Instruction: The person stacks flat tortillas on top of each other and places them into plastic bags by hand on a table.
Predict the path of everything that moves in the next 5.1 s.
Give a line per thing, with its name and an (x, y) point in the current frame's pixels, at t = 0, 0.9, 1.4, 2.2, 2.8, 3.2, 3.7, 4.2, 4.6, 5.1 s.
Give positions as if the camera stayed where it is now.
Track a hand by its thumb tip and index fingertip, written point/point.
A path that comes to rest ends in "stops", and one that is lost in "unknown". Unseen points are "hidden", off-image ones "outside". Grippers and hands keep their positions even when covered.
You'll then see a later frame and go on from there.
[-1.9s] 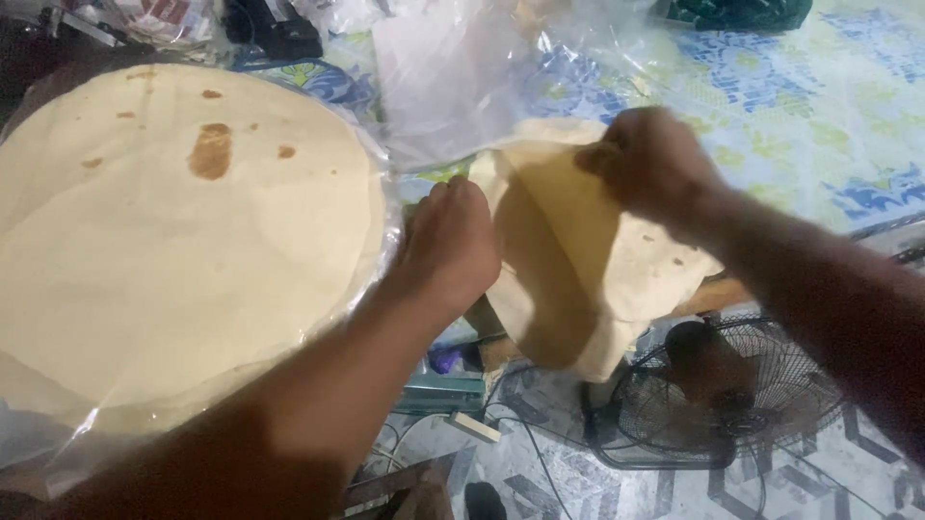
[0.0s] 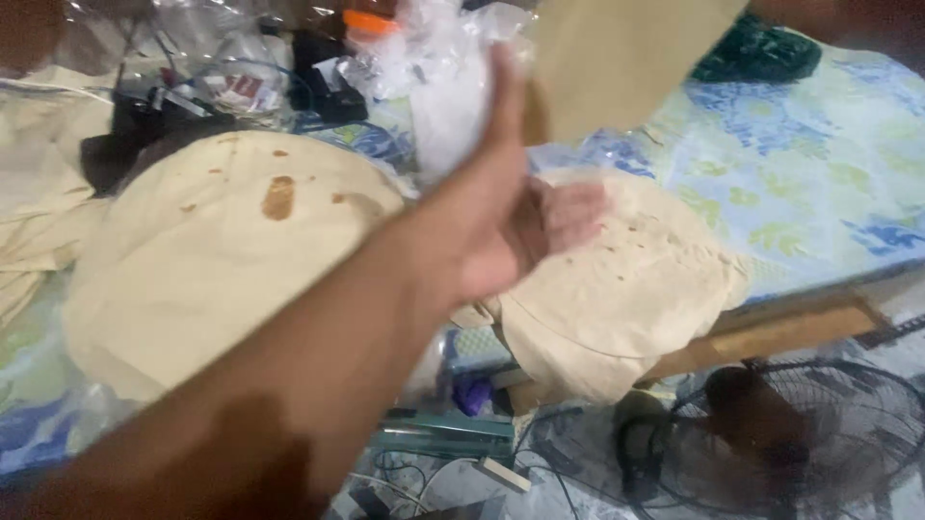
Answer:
tortilla with tiny specks: hidden (227, 267) (239, 249) stops
clear plastic sheet: hidden hidden (535, 124) (583, 148) (578, 136) (566, 136) (577, 182) (445, 64) (305, 198) (265, 274)
left hand: (502, 63)/(532, 133) (83, 337)/(65, 289) (137, 220)/(76, 202) (517, 194)/(511, 217) (519, 207)/(515, 221) (481, 108)/(512, 182) (505, 123)/(526, 115) outside (204, 157)/(225, 166) (109, 247)/(108, 291)

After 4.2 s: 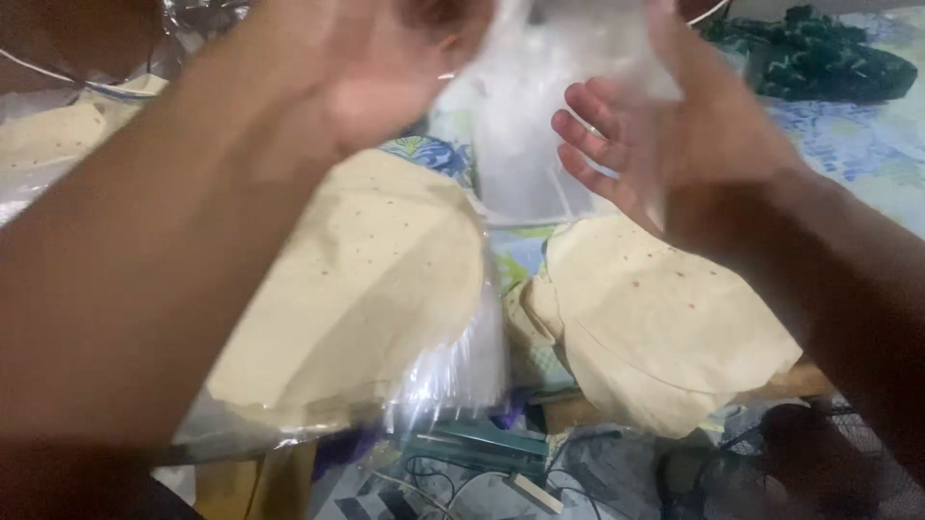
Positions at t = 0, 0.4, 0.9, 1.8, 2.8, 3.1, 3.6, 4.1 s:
tortilla with small brown spots: (665, 311) (665, 311) (665, 311) (665, 311) (665, 311) (665, 311) (705, 290) (699, 286)
clear plastic sheet: (542, 72) (382, 199) (340, 270) (343, 264) (384, 263) stops
left hand: outside (293, 155)/(310, 163) (208, 235)/(203, 275) (193, 295)/(192, 320) (596, 304)/(577, 279) (626, 299)/(578, 261) (603, 283)/(583, 256) (614, 266)/(590, 247)
right hand: (661, 8)/(586, 83) (503, 154)/(495, 173) (513, 253)/(481, 233) (483, 252)/(485, 298) (632, 353)/(690, 283) (629, 350)/(695, 291) (620, 338)/(703, 289) (618, 294)/(631, 305)

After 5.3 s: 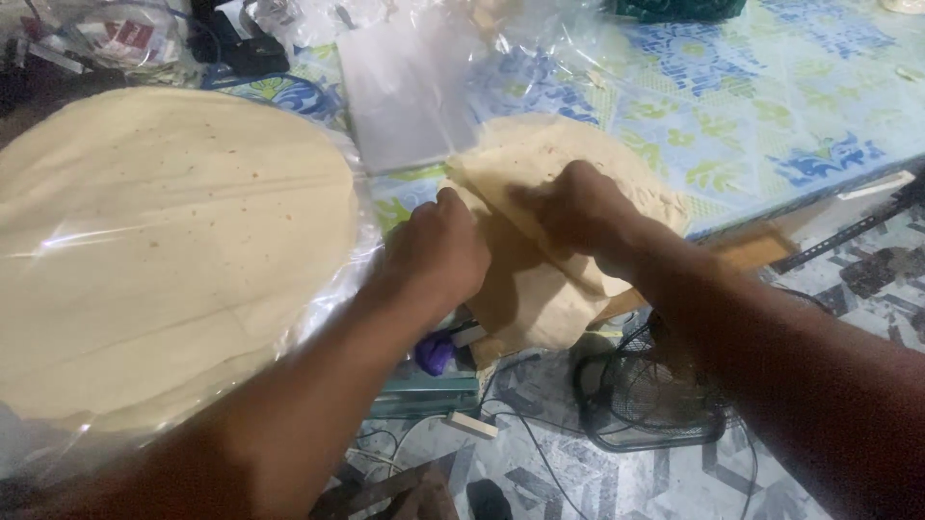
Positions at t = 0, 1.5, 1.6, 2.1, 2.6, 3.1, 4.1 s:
tortilla with small brown spots: (578, 209) outside outside outside (22, 263) (64, 247) (46, 230)
left hand: (471, 237)/(446, 220) (536, 115)/(503, 190) (409, 5)/(443, 122) outside outside outside (440, 129)/(430, 150)
right hand: (514, 201)/(545, 229) outside/(874, 139) outside/(881, 117) outside (238, 187)/(259, 227) (269, 195)/(295, 228) (466, 108)/(461, 112)

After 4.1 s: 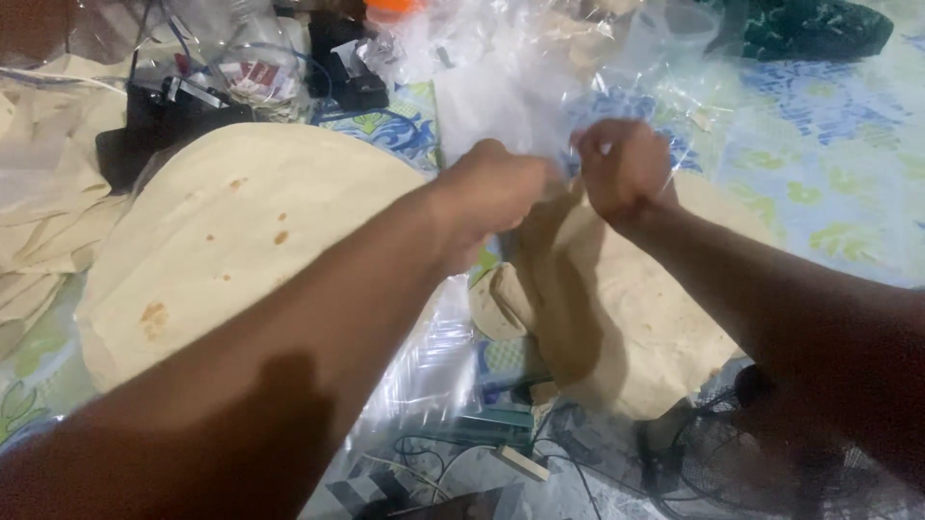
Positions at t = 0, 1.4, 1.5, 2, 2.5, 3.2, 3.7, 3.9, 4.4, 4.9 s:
clear plastic sheet: (636, 116) (636, 99) (637, 114) (715, 113) (752, 140) (163, 24) (274, 247) (247, 270) (227, 292) (227, 293)
left hand: (554, 175)/(540, 192) (628, 118)/(551, 135) (635, 129)/(580, 175) (456, 27)/(465, 23) (555, 109)/(536, 145) outside/(116, 4) (154, 181)/(178, 198) (128, 169)/(148, 205) (7, 298)/(47, 323) (8, 330)/(47, 335)
right hand: (577, 153)/(572, 156) (621, 193)/(649, 178) (592, 161)/(612, 193) (898, 218)/(917, 256) outside outside (420, 104)/(395, 176) (385, 180)/(391, 214) (401, 244)/(398, 274) (390, 270)/(388, 304)

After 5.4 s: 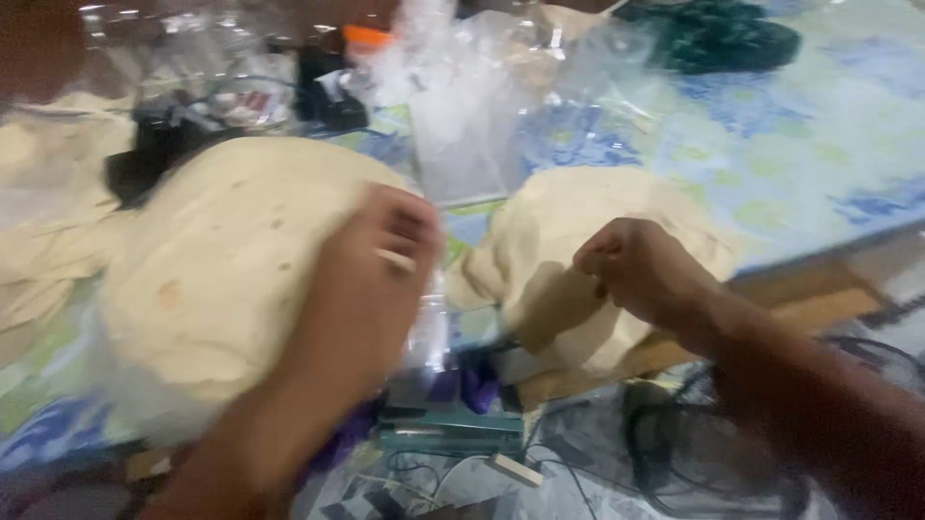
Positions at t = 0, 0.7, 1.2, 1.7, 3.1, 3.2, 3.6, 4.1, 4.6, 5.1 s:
tortilla with large brown blotches: (607, 260) (607, 260) (642, 252) (691, 266) (716, 47) (688, 165) (658, 235) (293, 123) (272, 220) (270, 224)
left hand: (422, 239)/(414, 227) (543, 283)/(518, 267) (613, 223)/(592, 246) (607, 291)/(566, 240) (525, 106)/(605, 179) (541, 160)/(552, 179) (532, 193)/(533, 223) (135, 91)/(167, 103) (127, 251)/(150, 279) (129, 252)/(138, 294)
right hand: (569, 258)/(576, 275) (526, 341)/(578, 300) (613, 262)/(623, 280) (776, 219)/(755, 250) (752, 161)/(746, 165) (728, 216)/(725, 210) (755, 255)/(777, 269) (406, 51)/(395, 50) (415, 204)/(408, 230) (408, 217)/(407, 242)

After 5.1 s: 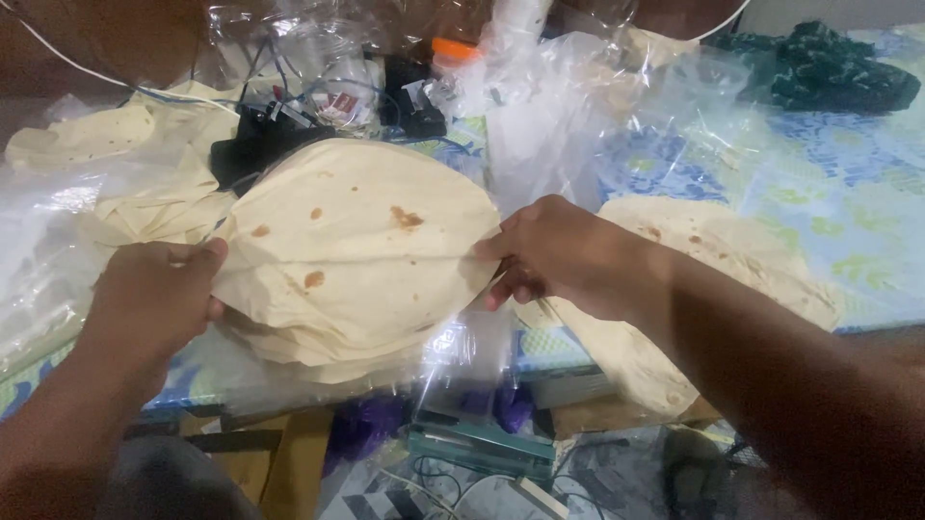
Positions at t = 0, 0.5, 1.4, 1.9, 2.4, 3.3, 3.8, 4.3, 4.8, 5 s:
tortilla with large brown blotches: (358, 246) (336, 258) (363, 250) stops
clear plastic sheet: hidden hidden (630, 145) (580, 164) (585, 182) (527, 91) (448, 157) (417, 123) (373, 227) (364, 265)
left hand: (218, 246)/(220, 286) (323, 178)/(300, 163) (375, 207)/(310, 177) (493, 94)/(551, 179) (543, 151)/(545, 164) (457, 85)/(505, 153) (385, 89)/(409, 70) (361, 47)/(380, 20) (248, 191)/(263, 201) (233, 238)/(250, 253)
right hand: (481, 244)/(474, 268) (413, 198)/(430, 181) (555, 208)/(599, 187) (576, 128)/(560, 126) (640, 137)/(613, 190) outside/(622, 40) (567, 121)/(485, 185) (481, 83)/(416, 156) (472, 165)/(476, 179) (473, 173)/(467, 199)

